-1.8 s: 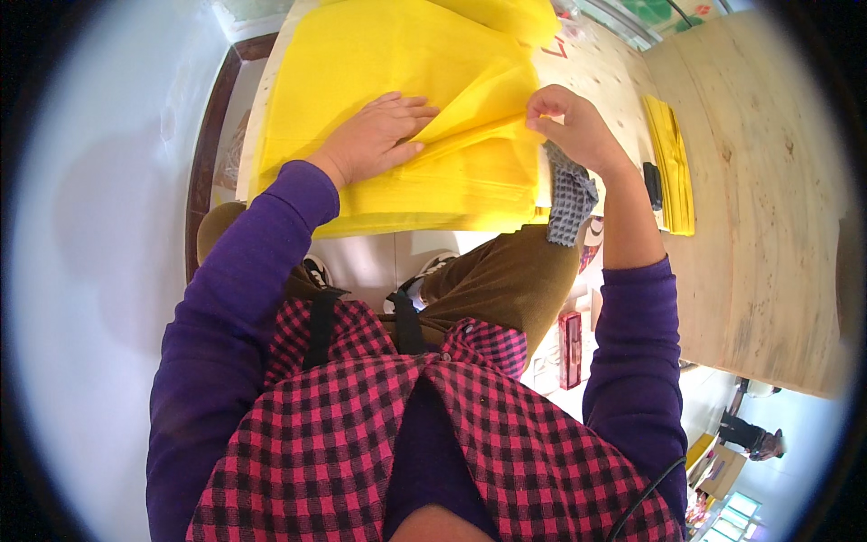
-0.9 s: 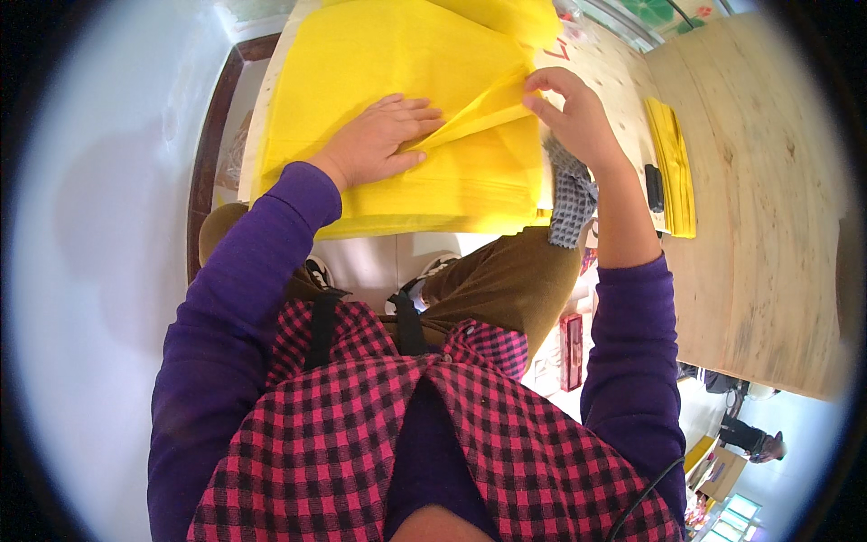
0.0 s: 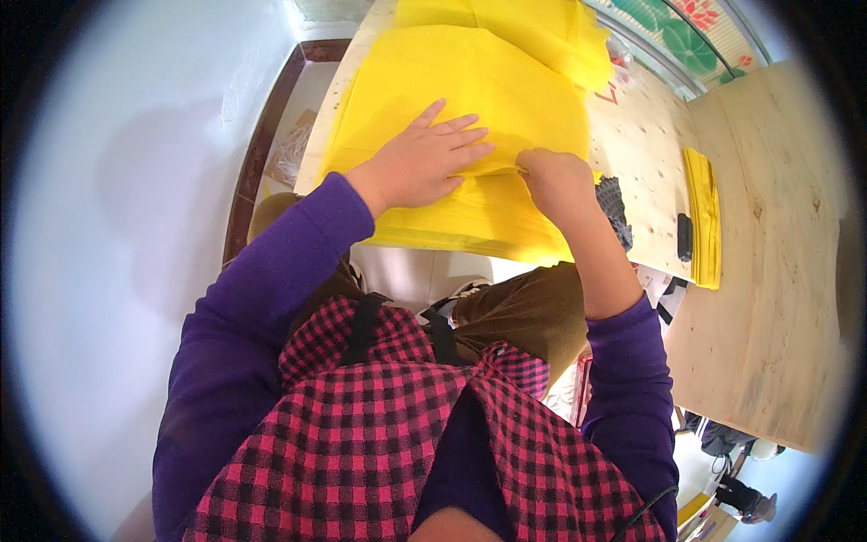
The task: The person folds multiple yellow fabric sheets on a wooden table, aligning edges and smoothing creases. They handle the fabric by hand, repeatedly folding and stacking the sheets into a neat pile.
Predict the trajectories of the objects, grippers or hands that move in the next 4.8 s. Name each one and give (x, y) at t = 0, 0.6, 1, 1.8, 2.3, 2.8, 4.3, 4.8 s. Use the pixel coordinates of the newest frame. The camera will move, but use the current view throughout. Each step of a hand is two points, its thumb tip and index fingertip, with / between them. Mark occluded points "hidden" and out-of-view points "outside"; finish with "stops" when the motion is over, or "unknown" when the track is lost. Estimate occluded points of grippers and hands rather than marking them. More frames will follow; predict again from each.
bunch of yellow fabric sheets: (463, 108) (458, 108) (458, 109) (472, 113) (473, 102) (492, 19) (467, 101) (473, 92)
left hand: (458, 178)/(491, 145) (329, 153)/(353, 110) (351, 140)/(376, 117) (343, 120)/(365, 107) (342, 108)/(363, 96) outside (352, 96)/(349, 111) (343, 73)/(349, 94)
right hand: (533, 172)/(530, 171) (529, 177)/(526, 169) (537, 183)/(529, 170) (580, 215)/(580, 180) (578, 178)/(577, 160) (629, 63)/(622, 57) (568, 150)/(562, 151) (593, 123)/(585, 124)

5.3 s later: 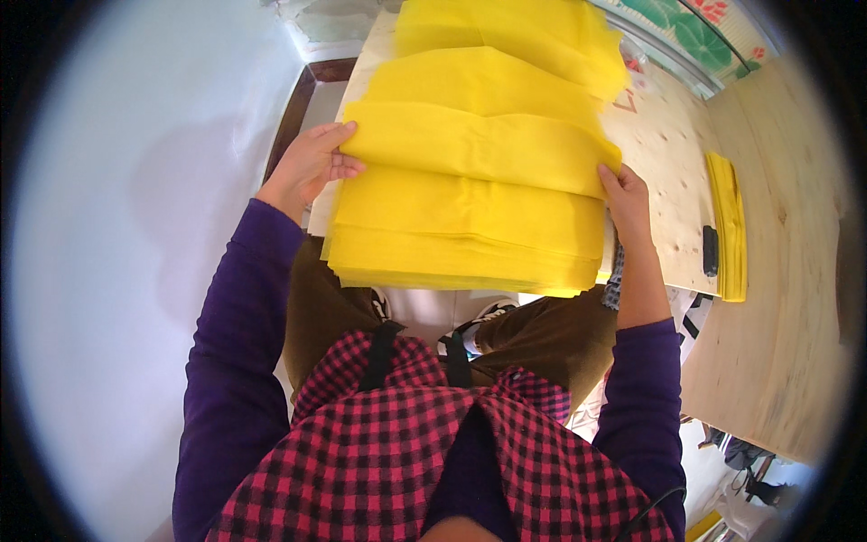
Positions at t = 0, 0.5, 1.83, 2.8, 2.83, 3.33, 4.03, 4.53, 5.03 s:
bunch of yellow fabric sheets: (481, 122) (479, 123) (479, 127) (478, 131) (478, 131) (479, 136) (477, 137) (477, 136) (483, 140)
left hand: (353, 124)/(360, 132) (360, 136)/(365, 135) (363, 150)/(364, 138) (361, 134)/(367, 138) (361, 136)/(368, 139) (358, 143)/(364, 146) (358, 140)/(366, 143) (341, 124)/(364, 137) (337, 123)/(364, 136)
right hand: (601, 165)/(596, 166) (635, 176)/(635, 169) (554, 146)/(571, 108) (541, 265)/(544, 240) (544, 257)/(548, 234) (631, 169)/(629, 175) (626, 177)/(632, 171) (574, 179)/(577, 169) (621, 224)/(618, 217)

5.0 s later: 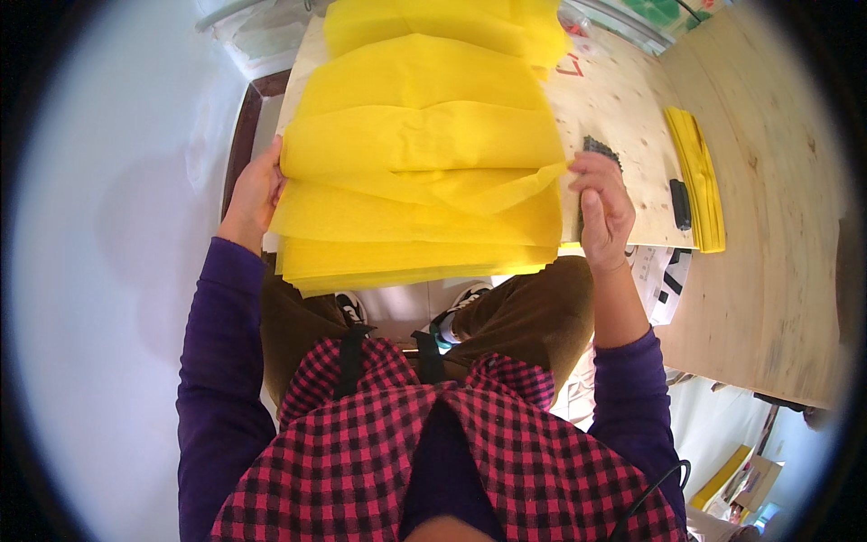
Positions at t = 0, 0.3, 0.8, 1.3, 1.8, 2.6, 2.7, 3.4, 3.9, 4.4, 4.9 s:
left hand: (276, 137)/(305, 145) (279, 141)/(303, 141) (291, 147)/(304, 148) (301, 156)/(311, 151) (293, 147)/(304, 152) (297, 151)/(304, 155) (297, 150)/(304, 154) (294, 148)/(306, 150) (286, 143)/(306, 147) stops
right hand: (574, 188)/(571, 182) (552, 157)/(542, 145) (530, 145)/(539, 118) (541, 133)/(559, 132) (552, 128)/(555, 132) (557, 144)/(561, 127) (531, 147)/(534, 123) (526, 153)/(528, 148) (534, 166)/(541, 142) (543, 137)/(555, 124) (553, 139)/(552, 143)

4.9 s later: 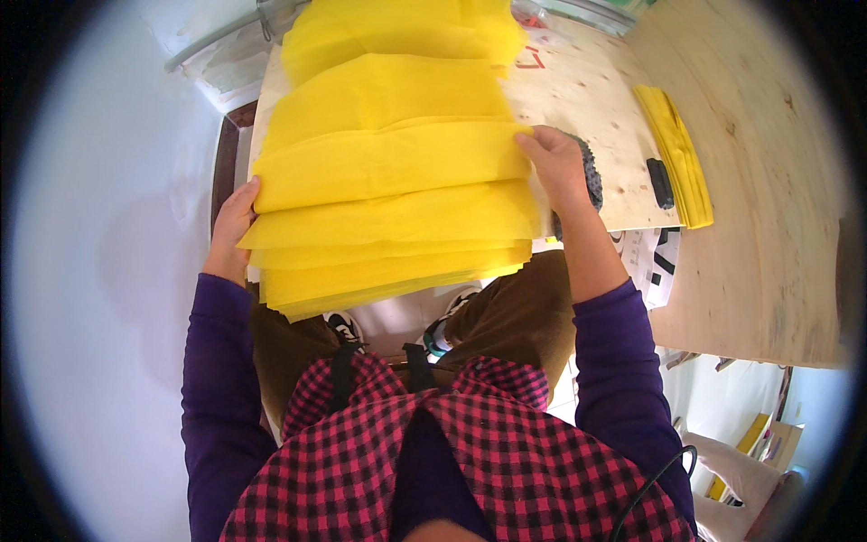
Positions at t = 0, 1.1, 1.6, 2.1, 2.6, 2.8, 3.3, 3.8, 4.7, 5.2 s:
bunch of yellow fabric sheets: (386, 146) (385, 148) (387, 147) (382, 146) (381, 139) (375, 137) (370, 138) (373, 154) (377, 139) (382, 143)
left hand: (255, 177)/(273, 178) (255, 175)/(277, 173) (255, 175)/(272, 175) (257, 178)/(262, 177) (257, 184)/(263, 174) (259, 181)/(263, 165) (260, 213)/(261, 188) (278, 231)/(283, 216) (253, 181)/(260, 171) (272, 175)/(279, 176)
right hand: (516, 137)/(516, 141) (541, 204)/(539, 193) (544, 221)/(540, 216) (471, 215)/(455, 191) (482, 236)/(477, 212) (460, 190)/(455, 154) (443, 187)/(429, 150) (465, 207)/(461, 206) (527, 133)/(524, 131) (510, 135)/(517, 135)

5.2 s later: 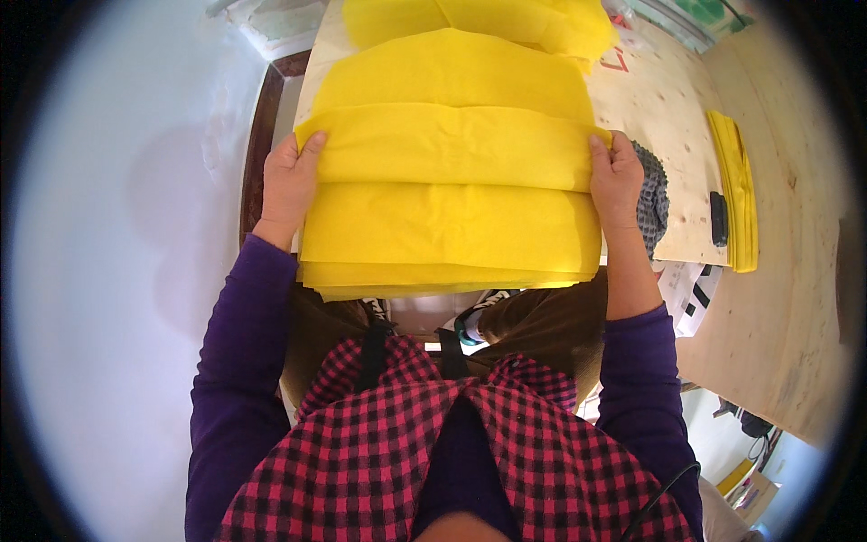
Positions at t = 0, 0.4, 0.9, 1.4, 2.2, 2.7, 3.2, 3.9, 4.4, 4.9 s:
left hand: (322, 135)/(329, 136) (334, 146)/(322, 162) (333, 144)/(324, 158) (329, 131)/(316, 147) (331, 139)/(319, 156) (540, 162)/(534, 122) (369, 137)/(345, 103) (398, 148)/(377, 108) (310, 153)/(291, 122) (311, 166)/(319, 163)
right hand: (591, 139)/(597, 140) (591, 136)/(602, 128) (355, 204)/(381, 137) unknown

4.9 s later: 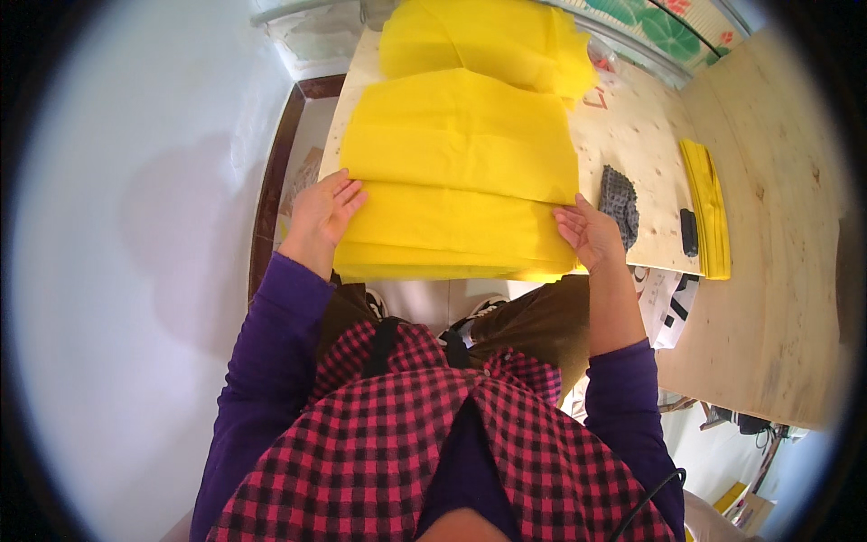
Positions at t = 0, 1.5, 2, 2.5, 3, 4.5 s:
bunch of yellow fabric sheets: (461, 135) (458, 148) (462, 142) (460, 154) (460, 154) (460, 162)
left hand: (344, 169)/(347, 170) (357, 140)/(353, 134) (350, 129)/(357, 123) (365, 137)/(367, 139) (363, 141)/(365, 137) (353, 150)/(359, 138)
right hand: (577, 194)/(566, 205) (556, 139)/(555, 137) (568, 139)/(564, 126) (557, 143)/(553, 140) (558, 149)/(557, 141) (566, 166)/(566, 160)

